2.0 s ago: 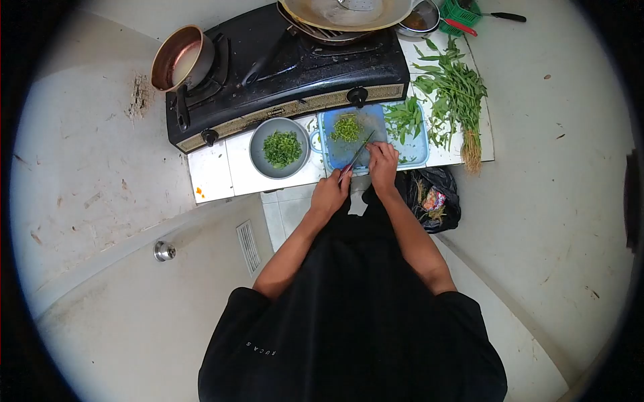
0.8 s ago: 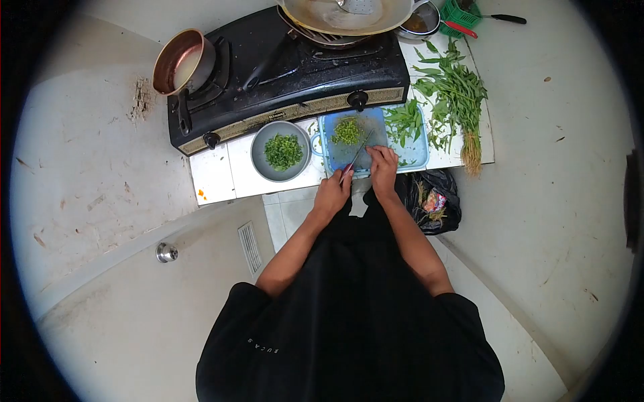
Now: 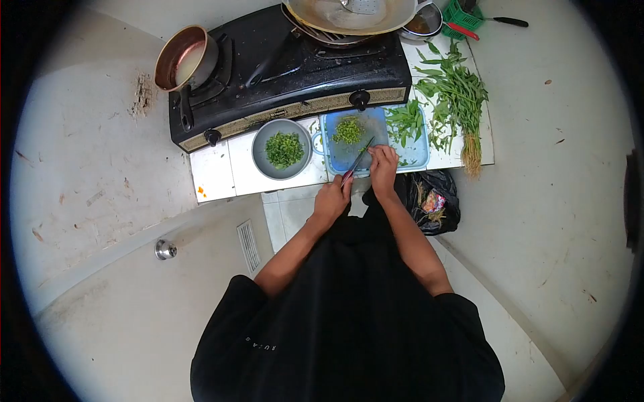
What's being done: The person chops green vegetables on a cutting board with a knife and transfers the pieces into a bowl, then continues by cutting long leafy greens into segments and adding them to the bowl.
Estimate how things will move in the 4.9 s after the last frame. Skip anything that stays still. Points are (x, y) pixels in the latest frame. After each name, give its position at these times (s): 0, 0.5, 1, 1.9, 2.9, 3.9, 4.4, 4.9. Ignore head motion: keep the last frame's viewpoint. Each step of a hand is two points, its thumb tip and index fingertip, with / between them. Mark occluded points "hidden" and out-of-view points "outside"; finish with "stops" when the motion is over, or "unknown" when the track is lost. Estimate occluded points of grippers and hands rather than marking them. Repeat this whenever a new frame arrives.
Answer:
left hand: (350, 177)/(342, 180) (352, 171)/(345, 176) (360, 167)/(351, 171) (350, 168)/(342, 172) (347, 175)/(338, 178) (359, 171)/(350, 175) (351, 176)/(341, 178) (353, 170)/(343, 174)

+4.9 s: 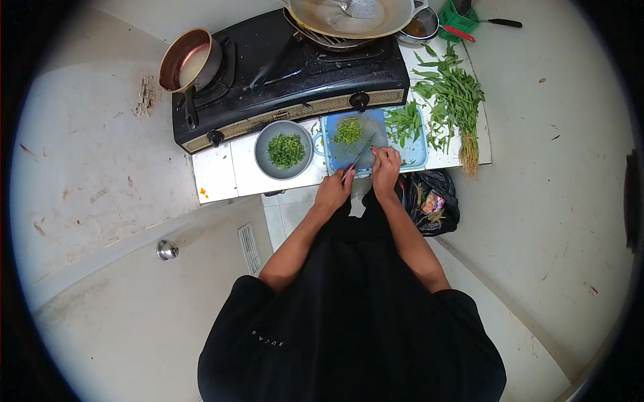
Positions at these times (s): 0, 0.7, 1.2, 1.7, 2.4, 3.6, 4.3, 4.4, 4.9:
red-handled kitchen knife: (358, 158) (369, 151) (358, 147) (364, 152) (366, 153) (369, 150) (363, 157) (365, 157) (370, 153)
left hand: (353, 170)/(344, 174) (364, 163)/(355, 167) (351, 164)/(342, 167) (356, 167)/(347, 172) (360, 168)/(351, 171) (363, 164)/(354, 168) (359, 169)/(350, 173) (360, 169)/(351, 173) (363, 167)/(354, 170)

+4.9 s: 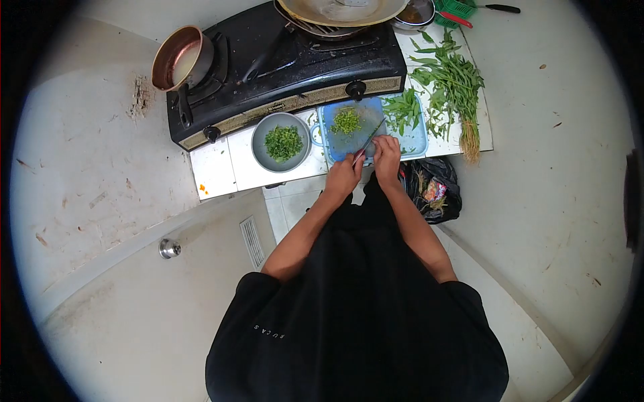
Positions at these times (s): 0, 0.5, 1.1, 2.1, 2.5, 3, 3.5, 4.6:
red-handled kitchen knife: (368, 142) (366, 145) (355, 140) (367, 146) (367, 145) (358, 146) (362, 153) (365, 153)

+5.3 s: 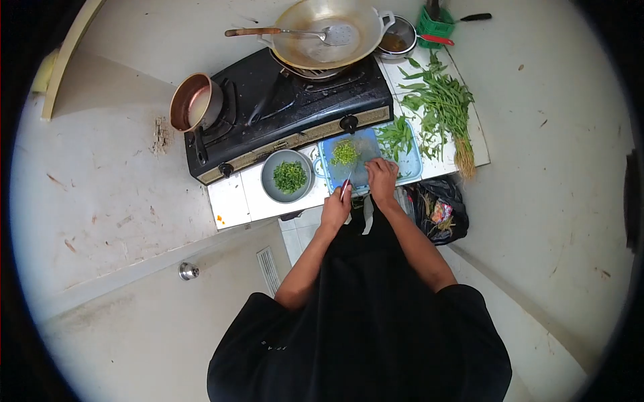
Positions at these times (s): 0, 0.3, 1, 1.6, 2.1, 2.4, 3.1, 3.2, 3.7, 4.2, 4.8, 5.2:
red-handled kitchen knife: (349, 175) (332, 172) (336, 165) (347, 176) (335, 173) (337, 170) (348, 171) (348, 171) (344, 171) (341, 179) stops
left hand: (349, 184)/(344, 192) (334, 183)/(331, 191) (340, 180)/(335, 188) (350, 192)/(341, 196) (341, 187)/(336, 198) (343, 185)/(339, 195) (353, 186)/(350, 195) (355, 185)/(352, 195) (352, 187)/(351, 196) (348, 191)/(348, 198) stops
right hand: (369, 165)/(367, 161) (361, 159)/(360, 151) (345, 159)/(347, 135) (346, 159)/(343, 143) (347, 156)/(343, 141) (354, 150)/(349, 137) (353, 153)/(350, 138) (352, 153)/(348, 139) (352, 156)/(347, 144) (348, 163)/(345, 144) (355, 160)/(340, 154) (354, 139)/(348, 133)

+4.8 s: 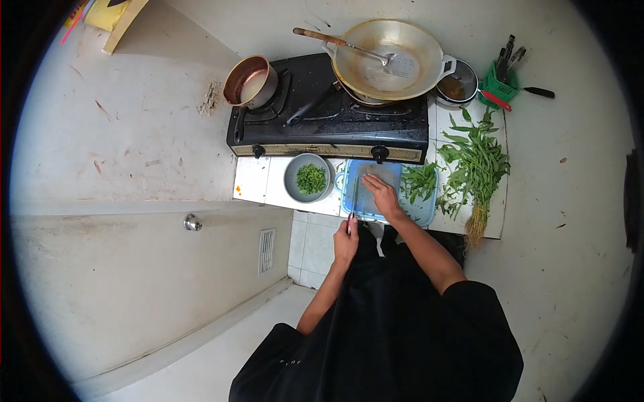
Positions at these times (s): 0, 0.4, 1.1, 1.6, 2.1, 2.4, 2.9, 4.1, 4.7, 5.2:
red-handled kitchen knife: (354, 199) (352, 197) (339, 202) (344, 190) (368, 204) (363, 210) (347, 192) stops
pile of chopped green stems: (375, 184) (379, 180) (324, 172) (315, 175) stops
left hand: (354, 217)/(352, 225) (351, 213)/(350, 220) (333, 211)/(328, 215) (325, 213)/(323, 213) (350, 217)/(349, 216) (360, 212)/(355, 214) (340, 202)/(337, 208) (340, 202)/(335, 205) stops
right hand: (374, 188)/(362, 178) (381, 169)/(378, 161) (316, 164)/(310, 159) (305, 176)/(307, 173) (313, 171)/(312, 168) (362, 174)/(362, 172) (382, 184)/(389, 172) (365, 191)/(370, 178) (368, 195)/(362, 179) (379, 183)/(379, 171)

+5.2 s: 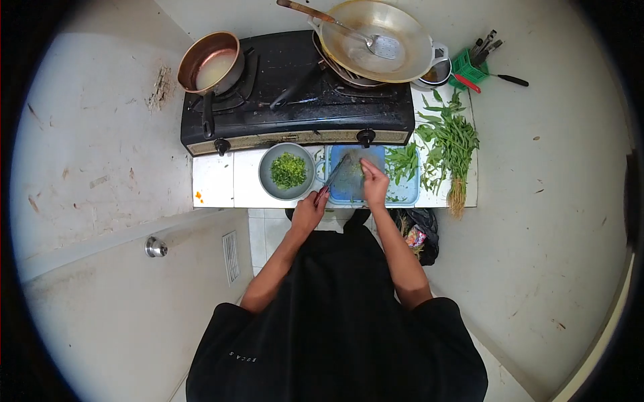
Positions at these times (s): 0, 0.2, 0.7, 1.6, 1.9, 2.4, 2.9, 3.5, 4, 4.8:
red-handled kitchen knife: (332, 178) (330, 178) (332, 173) (356, 176) (342, 183) (337, 178) (332, 177) (330, 183) (334, 173) (342, 179)
left hand: (327, 192)/(318, 198) (324, 193)/(316, 199) (319, 202)/(314, 201) (342, 201)/(333, 201) (335, 196)/(327, 202) (335, 191)/(326, 196) (326, 195)/(318, 201) (326, 196)/(318, 201) (321, 203)/(318, 205) (340, 191)/(333, 191)
right hand: (364, 167)/(363, 156) (365, 161)/(362, 154) (285, 172)/(282, 167) (318, 163)/(314, 156) (378, 161)/(377, 154) (349, 172)/(354, 156) (360, 176)/(351, 162) (340, 169)/(332, 155) (296, 177)/(291, 173) (345, 166)/(341, 157)

